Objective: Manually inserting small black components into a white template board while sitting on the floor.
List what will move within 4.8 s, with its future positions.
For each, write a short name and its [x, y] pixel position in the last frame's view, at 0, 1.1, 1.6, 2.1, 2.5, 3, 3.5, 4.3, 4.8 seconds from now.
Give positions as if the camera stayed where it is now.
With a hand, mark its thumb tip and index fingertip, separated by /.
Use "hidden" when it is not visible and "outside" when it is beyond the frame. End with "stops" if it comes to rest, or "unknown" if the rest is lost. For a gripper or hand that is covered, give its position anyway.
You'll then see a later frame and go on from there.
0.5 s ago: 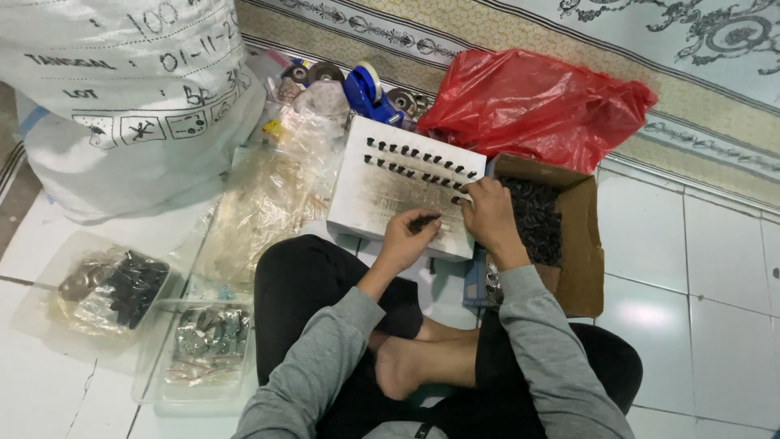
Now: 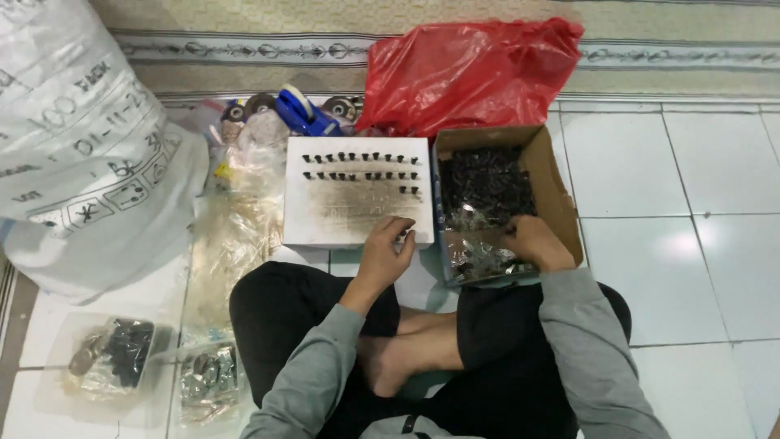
small black component: hidden hidden hidden hidden hidden [396, 238] [397, 242] [404, 218] [384, 185]
handful of black components: [400, 240] hidden hidden hidden [425, 235] [398, 258] [395, 259] [377, 241] [387, 244]
left hand: [412, 232]/[414, 223] [470, 200]/[467, 196] [488, 207]/[488, 213] [482, 215]/[481, 217] [429, 226]/[430, 220] [390, 241]/[392, 234] [396, 243]/[396, 237] [397, 238]/[391, 220] [401, 249]/[400, 236]
right hand: [503, 237]/[509, 234] [493, 211]/[492, 218] [494, 216]/[490, 220] [504, 216]/[498, 222] [478, 213]/[478, 209] [409, 241]/[407, 239] [405, 245]/[405, 246] [407, 223]/[407, 221] [390, 190]/[390, 186]

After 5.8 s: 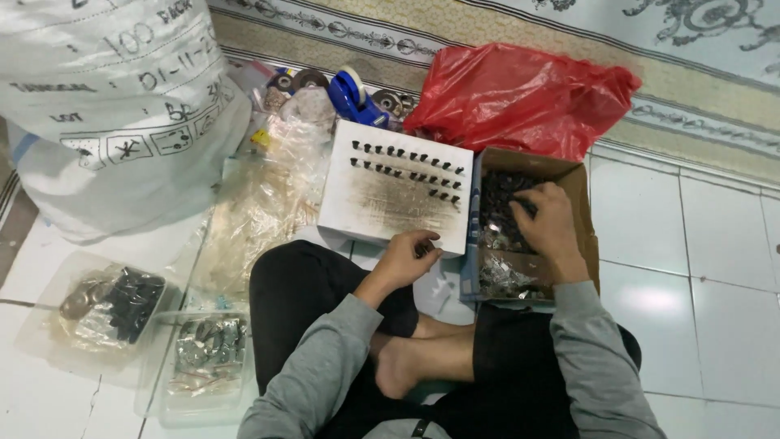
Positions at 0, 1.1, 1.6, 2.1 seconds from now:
left hand: [436, 252]/[436, 239] [483, 224]/[481, 228] [502, 229]/[499, 229] [509, 227]/[507, 222]
right hand: [513, 205]/[516, 200] [523, 253]/[521, 247] [509, 245]/[503, 242] [516, 241]/[507, 239]

